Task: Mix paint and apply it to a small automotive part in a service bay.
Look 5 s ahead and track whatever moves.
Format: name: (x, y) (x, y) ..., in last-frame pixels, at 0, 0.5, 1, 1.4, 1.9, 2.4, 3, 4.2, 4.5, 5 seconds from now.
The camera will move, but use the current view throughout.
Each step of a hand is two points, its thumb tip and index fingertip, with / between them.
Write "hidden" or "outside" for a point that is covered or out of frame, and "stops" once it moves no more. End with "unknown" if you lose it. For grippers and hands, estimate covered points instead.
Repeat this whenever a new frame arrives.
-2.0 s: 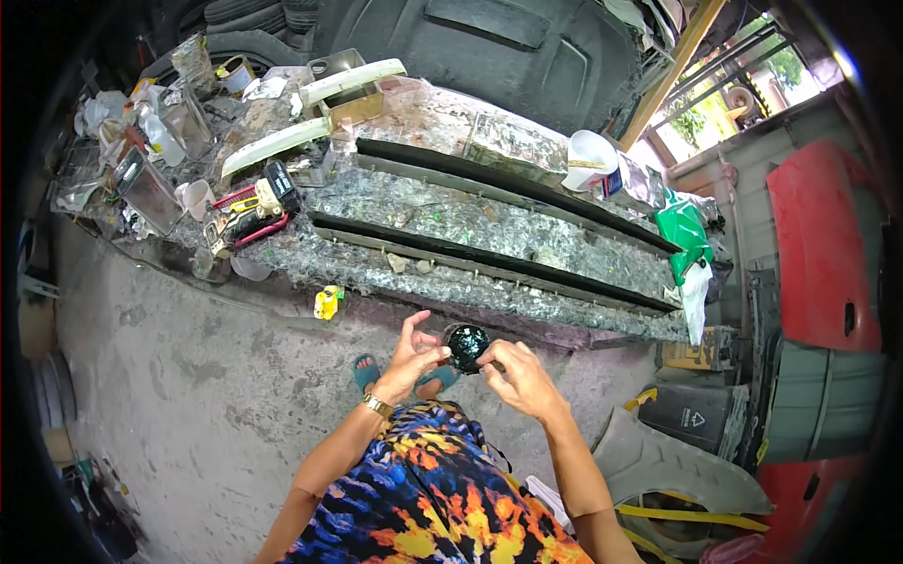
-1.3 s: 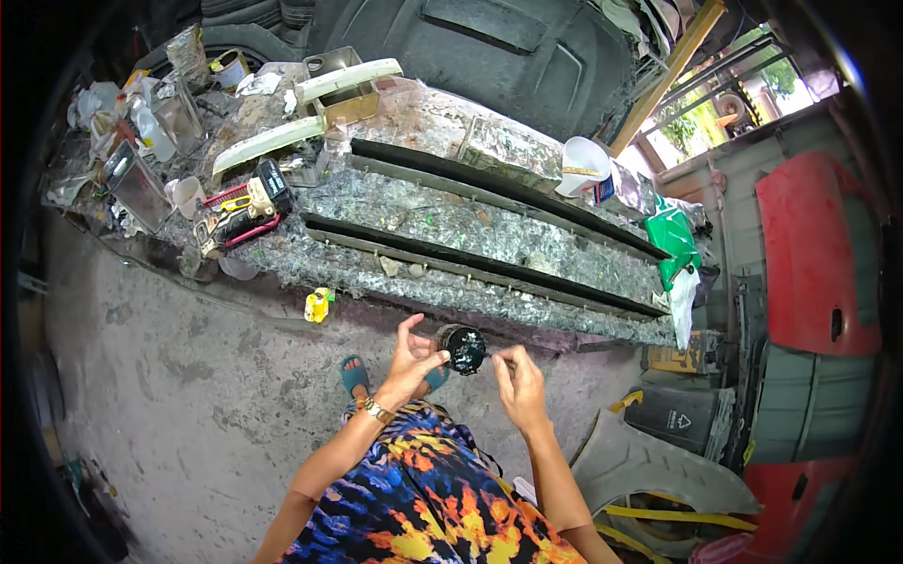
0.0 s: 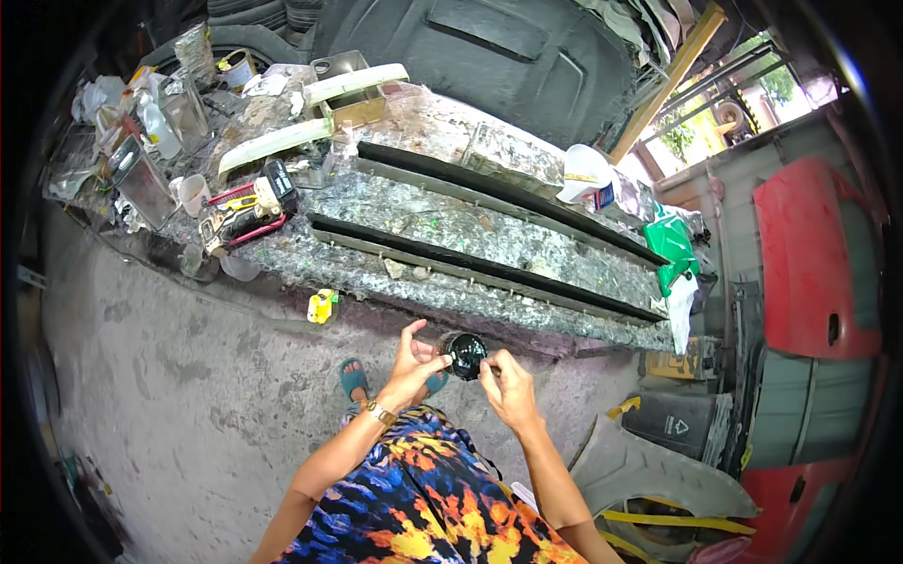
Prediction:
clear cup of black paint: (463, 355) (458, 360) (454, 359) (448, 353) (448, 347) (410, 332) (323, 286) (305, 295) (307, 296) (313, 291)
small paintbrush: (478, 361) (474, 356) (474, 356) (473, 353) (474, 355) (441, 325) (365, 261) (331, 235) (328, 232) (345, 240)
left hand: (448, 357)/(424, 320) (444, 360)/(422, 323) (441, 359)/(417, 323) (439, 356)/(411, 323) (436, 352)/(408, 322) (396, 340)/(369, 319) (311, 295)/(289, 281) (292, 302)/(273, 290) (293, 304)/(275, 291) (299, 298)/(281, 285)
right hand: (487, 362)/(493, 363) (480, 361)/(489, 359) (481, 354)/(491, 355) (490, 348)/(492, 355) (482, 362)/(488, 358) (447, 322)/(453, 320) (389, 261)/(385, 265) (332, 237)/(338, 236) (332, 235)/(336, 231) (351, 242)/(355, 241)

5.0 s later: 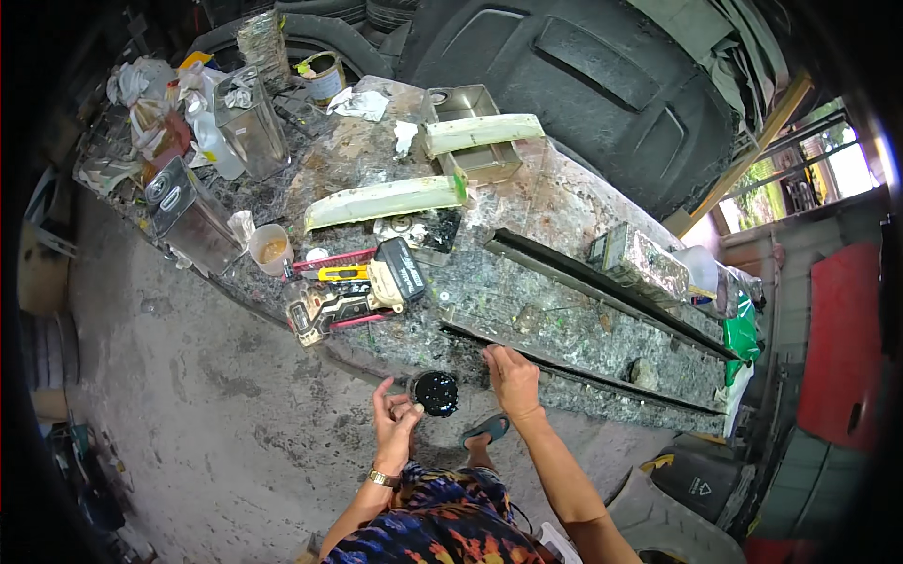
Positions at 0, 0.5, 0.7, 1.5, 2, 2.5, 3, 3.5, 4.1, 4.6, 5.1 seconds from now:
clear cup of black paint: (433, 393) (462, 392) (477, 390) (466, 372) (445, 385) (444, 395) (483, 401) (522, 398) (520, 390) (504, 388) (483, 399)
small paintbrush: (480, 348) (536, 372) (523, 399) (506, 365) (526, 365) (505, 354) (553, 372) (592, 412) (563, 394) (569, 376) (521, 359)
left hand: (419, 403)/(391, 377) (449, 401)/(420, 374) (464, 400)/(434, 370) (452, 386)/(420, 365) (435, 397)/(402, 373) (433, 409)/(399, 381) (469, 413)/(439, 385) (509, 408)/(480, 381) (509, 402)/(477, 379) (493, 403)/(462, 379) (470, 413)/(437, 388)
right hand: (488, 351)/(493, 352) (551, 382)/(553, 379) (547, 406)/(551, 401) (537, 368)/(530, 364) (539, 369)/(540, 366) (512, 359)/(514, 357) (563, 376)/(566, 378) (609, 416)/(609, 412) (588, 392)/(585, 398) (580, 378)/(581, 377) (531, 363)/(532, 360)

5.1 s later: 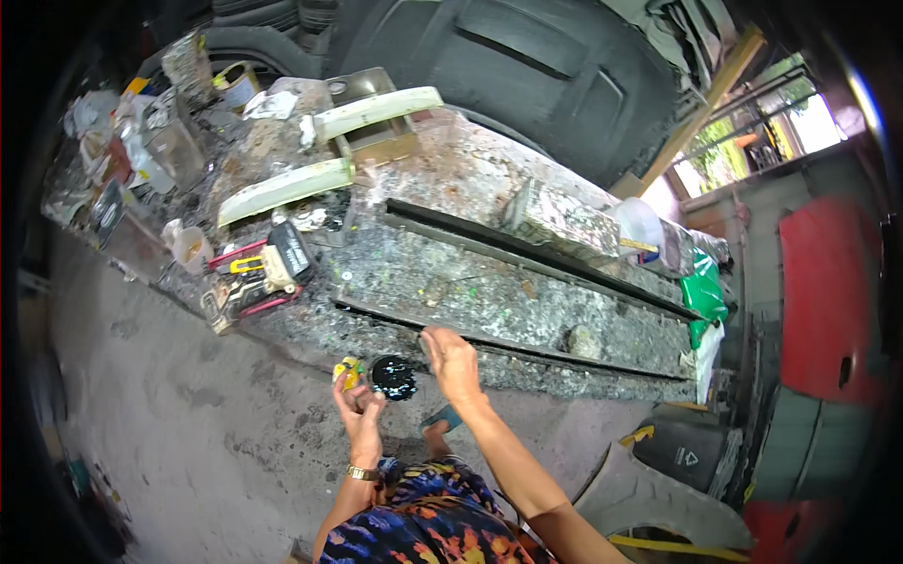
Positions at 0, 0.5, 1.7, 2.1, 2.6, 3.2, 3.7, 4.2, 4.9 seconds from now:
clear cup of black paint: (392, 378) (438, 383) (453, 375) (436, 387) (435, 390) (489, 391) (511, 387) (487, 381) (480, 395)
small paintbrush: (420, 331) (523, 357) (501, 356) (519, 357) (500, 350) (578, 372) (554, 388) (541, 363) (548, 362)
left hand: (378, 394)/(345, 369) (422, 397)/(390, 372) (443, 388)/(406, 373) (427, 403)/(391, 385) (421, 404)/(388, 385) (481, 406)/(446, 387) (504, 401)/(468, 383) (477, 394)/(441, 379) (474, 410)/(433, 391)
right hand: (431, 335)/(434, 332) (534, 357)/(536, 358) (524, 355)/(520, 353) (527, 356)/(528, 354) (506, 351)/(507, 350) (592, 372)/(590, 368) (572, 377)/(568, 383) (553, 361)/(552, 357) (556, 362)/(558, 363)

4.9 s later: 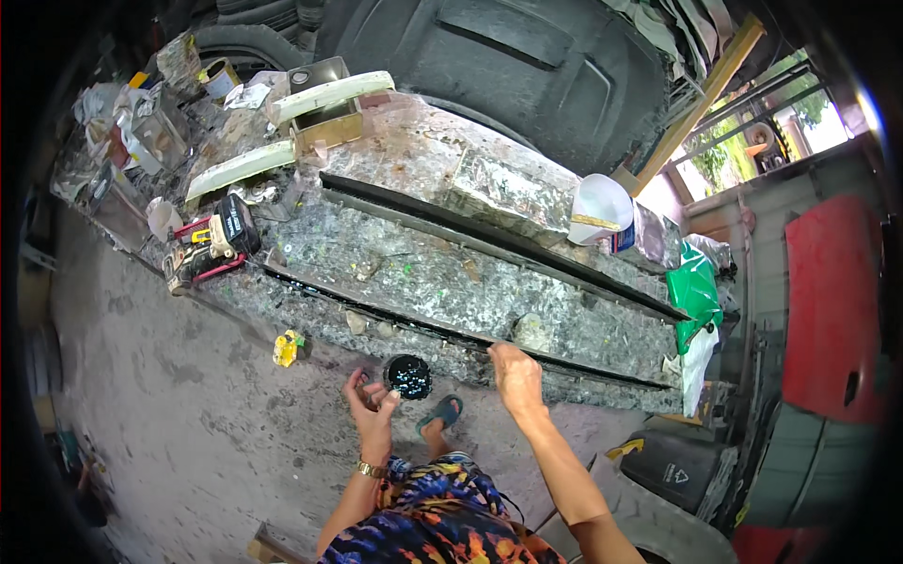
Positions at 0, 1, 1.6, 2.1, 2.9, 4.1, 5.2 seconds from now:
clear cup of black paint: (406, 378) (452, 375) (412, 379) (411, 386) (496, 393) (445, 393) (529, 398)
small paintbrush: (484, 348) (504, 379) (511, 354) (461, 341) (530, 402) (494, 354) (574, 406)
left hand: (395, 392)/(359, 368) (442, 391)/(406, 373) (403, 393)/(370, 375) (396, 398)/(366, 377) (486, 407)/(450, 380) (431, 406)/(396, 385) (522, 413)/(481, 391)
right hand: (492, 350)/(496, 351) (531, 369)/(530, 378) (518, 354)/(520, 354) (468, 344)/(469, 341) (545, 400)/(543, 397) (503, 355)/(502, 350) (590, 407)/(589, 403)

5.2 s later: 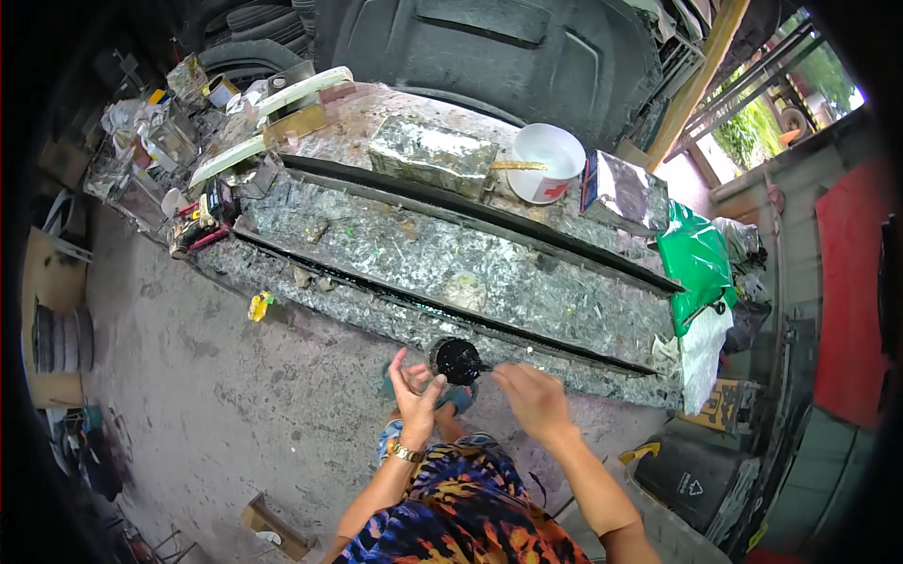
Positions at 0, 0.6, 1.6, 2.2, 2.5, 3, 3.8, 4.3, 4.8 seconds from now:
clear cup of black paint: (454, 361) (451, 354) (425, 365) (414, 377) (451, 378) (512, 378) (472, 375) (459, 379) (499, 383)
small paintbrush: (484, 368) (504, 360) (529, 340) (460, 322) (538, 349) (540, 391) (553, 350) (505, 333) (590, 364)
left hand: (442, 375)/(403, 348) (434, 367)/(404, 346) (405, 373)/(380, 349) (401, 391)/(370, 369) (438, 392)/(404, 367) (502, 393)/(461, 367) (460, 387)/(428, 365) (448, 391)/(415, 369) (489, 397)/(454, 369)
right hand: (505, 372)/(505, 367) (532, 339)/(526, 341) (534, 339)/(540, 341) (472, 329)/(472, 324) (549, 345)/(553, 347) (557, 384)/(556, 381) (566, 349)/(568, 349) (519, 337)/(517, 333) (607, 370)/(606, 368)

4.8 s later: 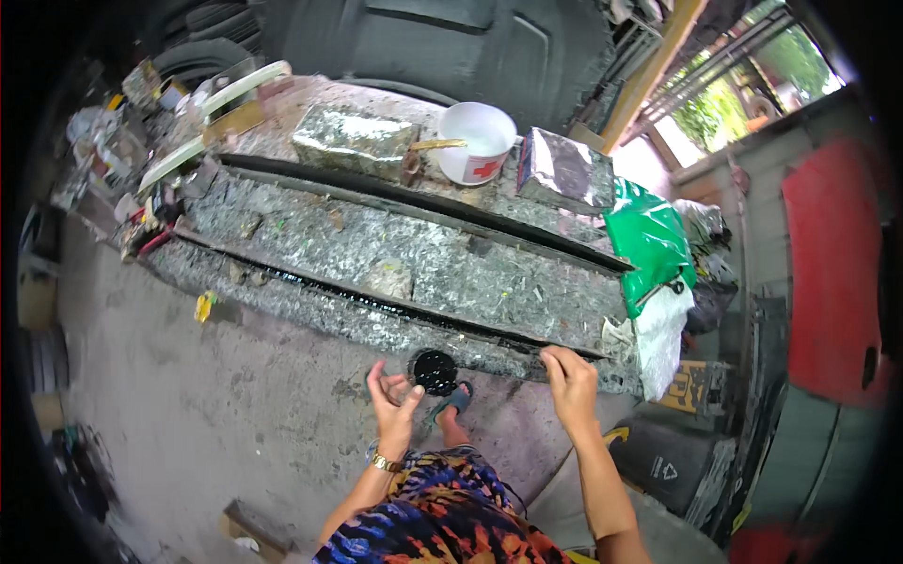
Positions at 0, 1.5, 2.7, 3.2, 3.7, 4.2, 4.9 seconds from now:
clear cup of black paint: (432, 372) (432, 379) (482, 383) (514, 381) (500, 379) (471, 391) (460, 395)
small paintbrush: (525, 350) (470, 337) (573, 368) (550, 385) (558, 354) (512, 343) (504, 340)
left hand: (422, 386)/(386, 358) (419, 393)/(385, 367) (468, 395)/(431, 366) (506, 395)/(468, 367) (488, 393)/(451, 367) (461, 404)/(424, 376) (451, 408)/(416, 379)
right hand: (543, 355)/(544, 353) (486, 347)/(485, 339) (589, 376)/(588, 370) (577, 376)/(574, 386) (571, 356)/(569, 352) (527, 355)/(526, 345) (511, 346)/(512, 340)

